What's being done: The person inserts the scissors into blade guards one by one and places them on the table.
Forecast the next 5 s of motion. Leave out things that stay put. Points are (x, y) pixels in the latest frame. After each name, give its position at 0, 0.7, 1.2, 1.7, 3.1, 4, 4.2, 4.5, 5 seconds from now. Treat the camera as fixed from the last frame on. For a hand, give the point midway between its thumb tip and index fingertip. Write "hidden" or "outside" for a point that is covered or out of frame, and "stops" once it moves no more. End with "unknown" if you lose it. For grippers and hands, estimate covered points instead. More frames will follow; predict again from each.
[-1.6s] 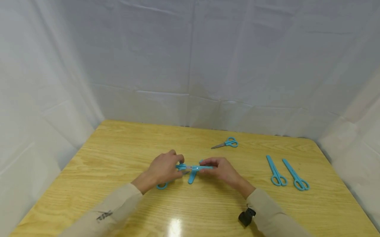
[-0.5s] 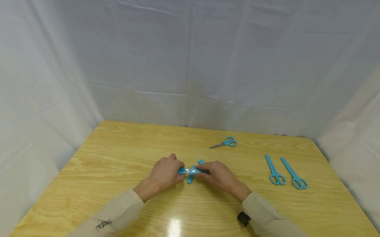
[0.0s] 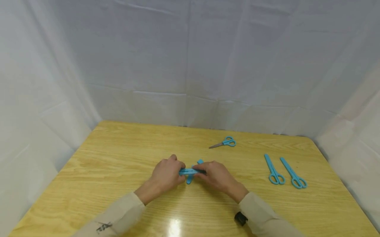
blue-handled scissors: (185, 172) (187, 173) (189, 177) (193, 174) (174, 160) (153, 161) (153, 162) stops
blue blade guard: (197, 171) (198, 173) (202, 175) (206, 173) (188, 157) (163, 155) (160, 155) (155, 155) (156, 155)
left hand: (179, 172) (184, 171) (180, 166) (185, 168) (169, 161) (148, 162) (147, 163) stops
right hand: (189, 171) (193, 173) (196, 173) (200, 171) (216, 167) stops

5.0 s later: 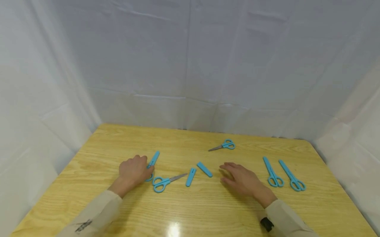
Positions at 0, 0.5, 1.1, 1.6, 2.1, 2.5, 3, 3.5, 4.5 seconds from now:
left hand: (146, 166) (160, 171) (164, 178) (161, 183) stops
right hand: (215, 171) (208, 168) (199, 167) (198, 167) (198, 167) (197, 167) (198, 169) (198, 169) (190, 175)

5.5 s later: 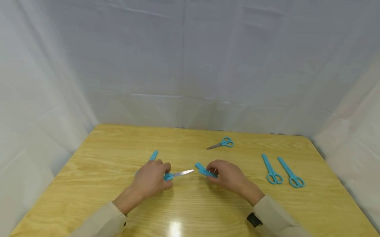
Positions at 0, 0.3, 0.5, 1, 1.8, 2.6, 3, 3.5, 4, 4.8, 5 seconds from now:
blue-handled scissors: (170, 176) (173, 179) (174, 179) (174, 180) (180, 183) (182, 185) (183, 184) (183, 186) (184, 187) (184, 181) (185, 179)
blue blade guard: (207, 173) (208, 175) (208, 176) (207, 177) (201, 181) (199, 184) (200, 184) (198, 184) (196, 185) (197, 181) (200, 179)
left hand: (164, 176) (168, 177) (168, 178) (168, 179) (176, 183) (178, 185) (178, 185) (177, 186) (177, 186) (180, 180) (180, 178)
right hand: (202, 173) (202, 175) (202, 176) (202, 177) (197, 181) (197, 183) (197, 183) (196, 184) (194, 184) (195, 180) (197, 179)

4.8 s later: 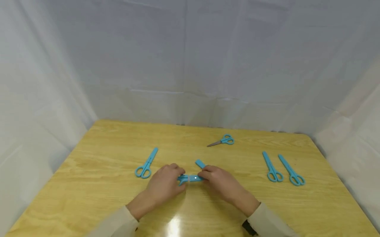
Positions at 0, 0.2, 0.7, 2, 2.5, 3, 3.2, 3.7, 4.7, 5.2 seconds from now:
blue-handled scissors: (184, 178) (185, 177) (186, 179) (188, 177) (188, 178) (187, 178) (188, 177) (187, 179) (184, 175) (173, 165)
blue blade guard: (197, 178) (200, 177) (199, 178) (201, 176) (200, 177) (200, 179) (200, 177) (196, 178) (194, 173) (186, 156)
left hand: (180, 177) (180, 176) (180, 179) (182, 178) (183, 178) (184, 175) (186, 175) (185, 176) (179, 173) (169, 166)
right hand: (195, 177) (197, 177) (197, 177) (200, 175) (200, 177) (197, 179) (197, 178) (194, 179) (190, 172) (196, 164)

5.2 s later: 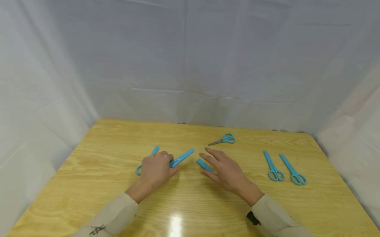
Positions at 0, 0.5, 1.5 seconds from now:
blue blade guard: (186, 154) (176, 153) (173, 155)
left hand: (170, 164) (162, 164) (162, 165)

